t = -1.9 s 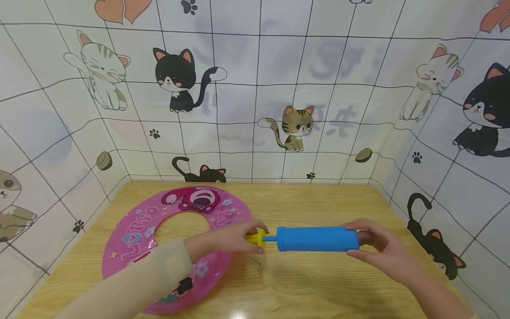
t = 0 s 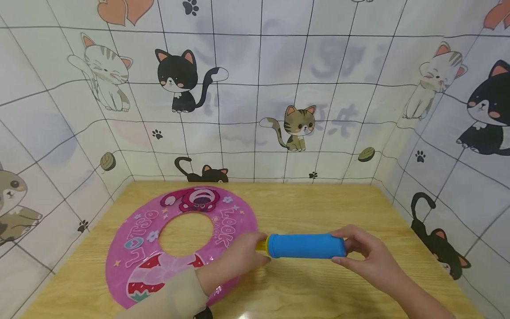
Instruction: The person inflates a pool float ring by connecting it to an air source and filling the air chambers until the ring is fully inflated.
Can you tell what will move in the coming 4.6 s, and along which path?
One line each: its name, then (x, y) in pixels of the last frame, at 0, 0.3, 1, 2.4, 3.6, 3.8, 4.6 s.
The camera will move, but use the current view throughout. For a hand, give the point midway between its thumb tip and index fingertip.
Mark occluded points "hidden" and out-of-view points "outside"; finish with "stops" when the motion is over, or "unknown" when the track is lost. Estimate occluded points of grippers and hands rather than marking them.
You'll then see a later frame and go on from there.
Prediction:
pink inflatable swim ring: (182, 247) (184, 249) (177, 250) (171, 248) (173, 251) (170, 249) (163, 249)
blue hand pump with yellow nozzle: (302, 246) (307, 244) (348, 242) (314, 244) (296, 245) (309, 243) (319, 248)
left hand: (273, 251) (278, 250) (271, 248) (260, 245) (264, 246) (262, 246) (257, 245)
right hand: (336, 247) (344, 242) (398, 239) (357, 244) (334, 245) (351, 244) (365, 250)

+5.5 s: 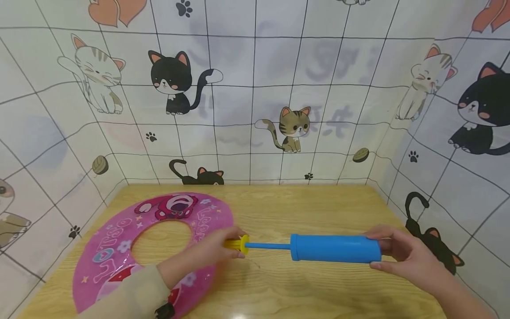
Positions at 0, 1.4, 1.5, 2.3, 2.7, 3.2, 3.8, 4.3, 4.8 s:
pink inflatable swim ring: (154, 254) (165, 251) (165, 251) (170, 255) (159, 254) (152, 256) (156, 257) (146, 254) (157, 258)
blue hand pump with yellow nozzle: (324, 248) (328, 225) (333, 225) (300, 245) (324, 251) (313, 252) (306, 251) (330, 251) (296, 250)
left hand: (250, 245) (257, 230) (255, 230) (270, 248) (257, 247) (251, 251) (255, 250) (243, 248) (261, 250)
right hand: (373, 249) (374, 223) (381, 223) (336, 247) (370, 253) (356, 254) (347, 254) (379, 253) (333, 250)

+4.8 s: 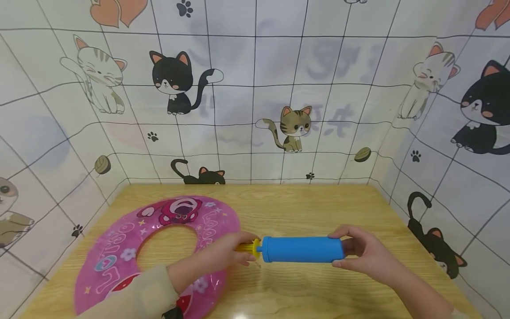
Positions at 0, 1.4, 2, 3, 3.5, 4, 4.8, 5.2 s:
blue hand pump with yellow nozzle: (296, 250) (312, 249) (300, 247) (315, 252) (300, 251) (333, 251) (298, 253) (305, 251)
right hand: (333, 250) (355, 248) (335, 248) (354, 255) (334, 256) (378, 255) (333, 257) (340, 255)

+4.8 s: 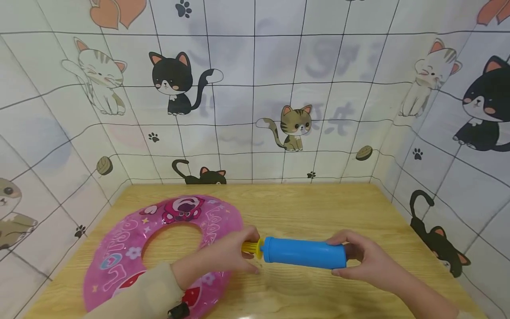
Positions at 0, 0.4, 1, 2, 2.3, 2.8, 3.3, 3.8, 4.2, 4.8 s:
pink inflatable swim ring: (163, 256) (162, 254) (150, 252) (165, 255) (157, 254) (150, 250) (160, 252) (162, 253) (152, 250) (155, 247)
blue hand pump with yellow nozzle: (298, 253) (305, 250) (331, 250) (296, 254) (316, 252) (329, 251) (296, 253) (299, 250) (322, 249) (310, 249)
left hand: (263, 257) (260, 254) (244, 249) (261, 260) (250, 257) (242, 253) (257, 257) (254, 253) (244, 249) (250, 248)
right hand: (333, 257) (340, 255) (374, 250) (329, 255) (354, 253) (370, 252) (327, 257) (332, 253) (363, 251) (347, 255)

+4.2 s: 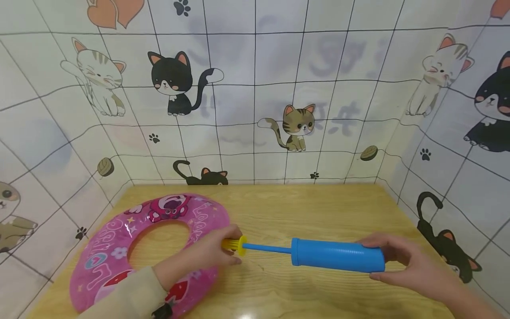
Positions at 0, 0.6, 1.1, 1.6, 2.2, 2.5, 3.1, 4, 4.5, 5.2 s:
pink inflatable swim ring: (151, 254) (154, 251) (164, 254) (154, 252) (152, 251) (159, 253) (158, 255) (159, 255) (171, 256) (162, 256)
blue hand pump with yellow nozzle: (325, 254) (313, 254) (292, 253) (317, 255) (321, 257) (298, 253) (315, 253) (309, 252) (308, 248) (357, 250)
left hand: (245, 253) (251, 252) (263, 254) (248, 253) (249, 255) (259, 255) (254, 255) (260, 254) (267, 249) (258, 245)
right hand: (368, 257) (352, 261) (325, 259) (358, 259) (361, 261) (332, 259) (354, 258) (347, 256) (347, 248) (408, 247)

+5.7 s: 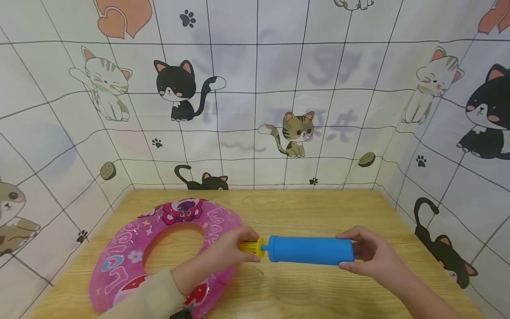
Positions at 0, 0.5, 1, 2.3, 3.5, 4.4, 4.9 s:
pink inflatable swim ring: (167, 258) (166, 258) (160, 257) (153, 258) (157, 261) (146, 258) (156, 259)
blue hand pump with yellow nozzle: (304, 250) (315, 251) (351, 255) (320, 248) (298, 248) (331, 246) (296, 246)
left hand: (264, 251) (262, 249) (253, 246) (249, 246) (258, 248) (249, 241) (261, 244)
right hand: (341, 250) (355, 253) (401, 256) (364, 250) (337, 249) (383, 248) (336, 248)

